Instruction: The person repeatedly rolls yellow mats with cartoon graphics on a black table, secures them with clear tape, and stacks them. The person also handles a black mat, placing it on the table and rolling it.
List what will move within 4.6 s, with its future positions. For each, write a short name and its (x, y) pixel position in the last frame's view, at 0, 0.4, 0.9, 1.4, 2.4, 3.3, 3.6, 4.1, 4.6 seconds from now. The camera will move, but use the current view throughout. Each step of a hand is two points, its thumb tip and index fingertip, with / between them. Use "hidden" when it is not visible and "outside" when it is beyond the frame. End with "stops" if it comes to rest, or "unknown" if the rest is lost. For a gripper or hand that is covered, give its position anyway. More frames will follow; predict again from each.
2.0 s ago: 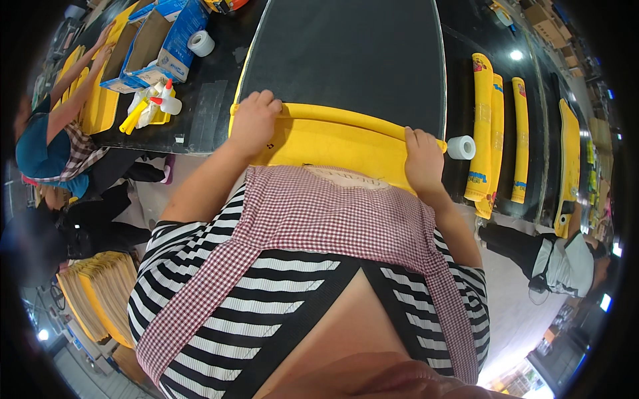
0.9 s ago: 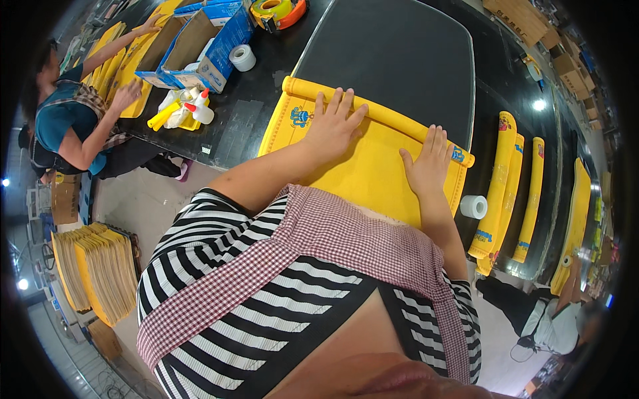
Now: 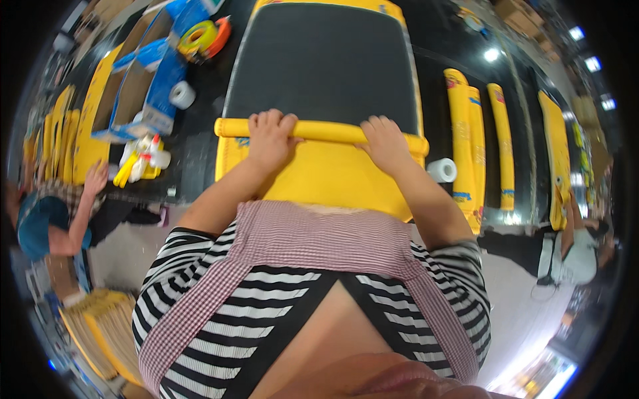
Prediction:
yellow cartoon mat with black backing: (321, 90) (308, 122) (325, 88) (327, 79) (315, 149) (321, 118) (322, 100) (323, 137) (324, 162)
left hand: (298, 138)/(298, 120) (307, 173)/(294, 139) (305, 78)/(301, 69) (300, 104)/(299, 83) (228, 188)/(216, 173) (322, 114)/(311, 96) (328, 114)/(324, 99) (317, 159)/(317, 133) (314, 192)/(313, 160)
right hand: (359, 144)/(363, 128) (360, 178)/(362, 144) (345, 150)/(348, 119) (339, 108)/(345, 86) (412, 197)/(418, 182) (367, 137)/(365, 122) (344, 124)/(349, 95) (342, 159)/(350, 135) (442, 136)/(448, 125)

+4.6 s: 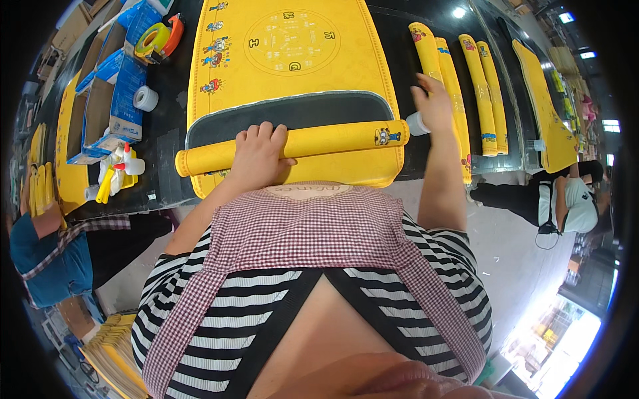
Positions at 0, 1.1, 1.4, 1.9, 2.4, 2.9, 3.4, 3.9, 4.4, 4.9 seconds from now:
yellow cartoon mat with black backing: (295, 132) (283, 142) (283, 141) (288, 142) (290, 131) (278, 135) (281, 135) (290, 139) (286, 138) (278, 117)
clear tape roll: (418, 124) (403, 142) (409, 141) (402, 122) (343, 107) (303, 113) (309, 110) (308, 176) (301, 159) (295, 121)
left hand: (290, 164)/(283, 132) (213, 162)/(208, 150) (199, 174)/(194, 164) (247, 164)/(241, 143) (285, 149)/(285, 123) (282, 137)/(280, 108) (296, 125)/(298, 121) (295, 99)/(291, 98) (277, 128)/(282, 120) (270, 131)/(264, 100)
right hand: (414, 87)/(419, 76) (393, 138)/(398, 123) (396, 137)/(397, 120) (401, 123)/(398, 116) (330, 99)/(335, 78) (300, 112)/(303, 109) (301, 108)/(296, 110) (297, 160)/(308, 102) (305, 150)/(296, 109) (291, 132)/(280, 107)

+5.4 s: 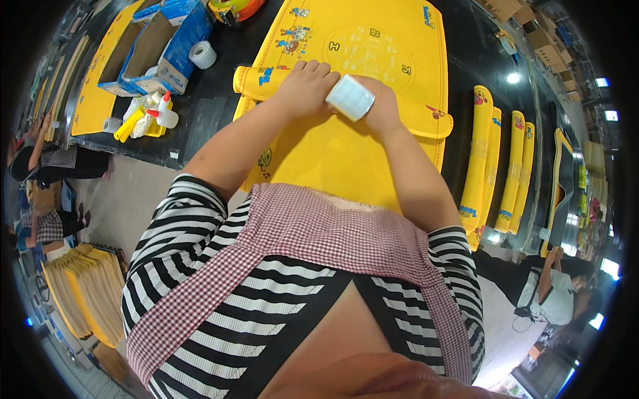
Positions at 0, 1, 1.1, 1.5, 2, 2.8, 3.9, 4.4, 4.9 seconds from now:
yellow cartoon mat with black backing: (344, 95) (343, 88) (346, 79) (349, 36) (366, 41) (521, 160) (535, 258) stops
clear tape roll: (350, 98) (349, 151) (358, 111) (369, 45) (367, 119) (499, 192) (456, 207) stops
left hand: (328, 107)/(337, 77) (335, 85)/(340, 65) (335, 69)/(342, 52) (345, 61)/(350, 37) (357, 59)/(349, 41) (271, 159)/(276, 146) (276, 161)/(273, 159) (257, 171)/(261, 163) (249, 33)/(239, 15)
right hand: (343, 102)/(344, 90) (345, 143)/(347, 117) (347, 112)/(352, 86) (356, 54)/(362, 39) (352, 124)/(354, 107) (502, 189)/(503, 183) (394, 213)/(399, 199) (376, 204)/(374, 184) (386, 177)/(387, 165)

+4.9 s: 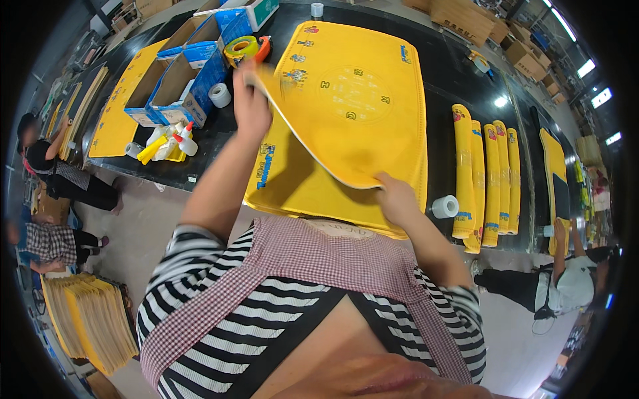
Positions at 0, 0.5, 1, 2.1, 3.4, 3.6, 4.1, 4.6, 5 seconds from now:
yellow cartoon mat with black backing: (339, 115) (420, 132) (427, 174) (352, 121) (343, 117) (343, 120) (343, 110) (339, 120) (333, 146)
left hand: (262, 74)/(254, 60) (355, 85)/(362, 67) (374, 147)/(363, 136) (279, 114)/(272, 103) (262, 195)/(265, 190) (261, 196)/(266, 193) (288, 157)/(283, 128) (317, 165)/(316, 149) (305, 200)/(311, 182)
right hand: (378, 188)/(378, 179) (424, 206)/(424, 203) (497, 221)/(487, 209) (421, 180)/(423, 167) (419, 179)/(426, 165) (417, 198)/(423, 183) (421, 173)/(421, 157) (376, 173)/(379, 154) (372, 208)/(372, 189)

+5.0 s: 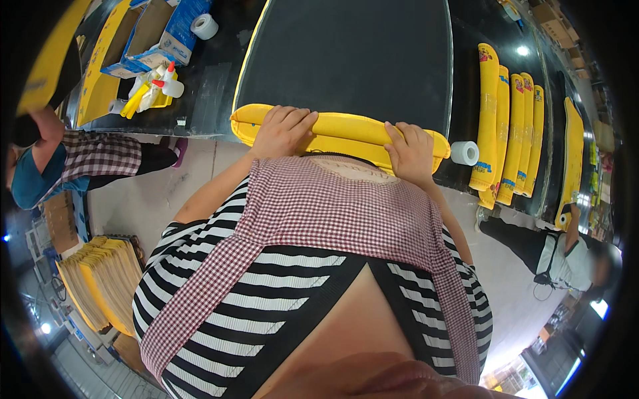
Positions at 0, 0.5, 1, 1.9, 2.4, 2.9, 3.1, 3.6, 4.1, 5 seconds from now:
yellow cartoon mat with black backing: (344, 70) (348, 79) (345, 75) (368, 46) (370, 40) (374, 43) (374, 44) (384, 43) (362, 54) (351, 26)
left hand: (311, 132)/(318, 112) (309, 139)/(314, 129) (312, 123)/(308, 119) (279, 118)/(278, 112) (283, 116)/(265, 112) (262, 110)/(261, 105) (258, 107)/(259, 100) (270, 102)/(269, 96) (282, 127)/(292, 98) (328, 60)/(328, 46)
right hand: (388, 145)/(390, 124) (380, 154)/(376, 143) (382, 139)/(383, 134) (399, 150)/(385, 137) (397, 144)/(406, 142) (401, 148)/(399, 142) (402, 148)/(399, 140) (402, 135)/(404, 129) (390, 160)/(401, 131) (392, 108)/(405, 77)

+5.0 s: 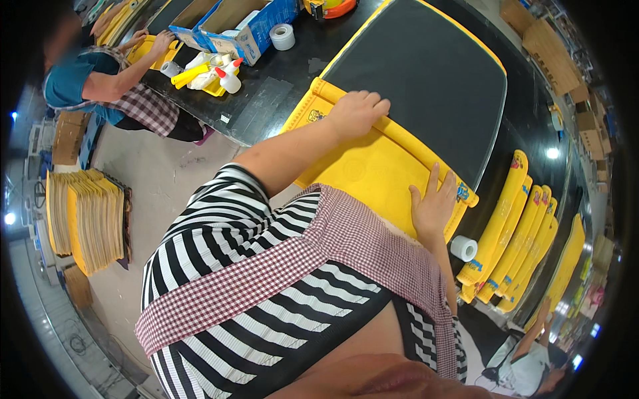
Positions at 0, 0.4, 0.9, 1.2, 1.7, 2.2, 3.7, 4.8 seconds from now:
yellow cartoon mat with black backing: (409, 100) (426, 85) (435, 74) (433, 77) (393, 147) (408, 113) (381, 164) (408, 141)
left hand: (378, 123)/(382, 110) (412, 106)/(409, 81) (419, 95)/(416, 83) (408, 97)/(407, 81) (358, 189)/(369, 158) (418, 109)/(415, 94) (297, 139)/(295, 125) (388, 154)/(403, 132)
right hand: (415, 186)/(437, 163) (447, 135)/(459, 120) (447, 127)/(460, 112) (443, 125)/(453, 115) (396, 216)/(413, 189) (423, 167)/(435, 149) (439, 234)/(453, 226) (417, 171)/(438, 154)

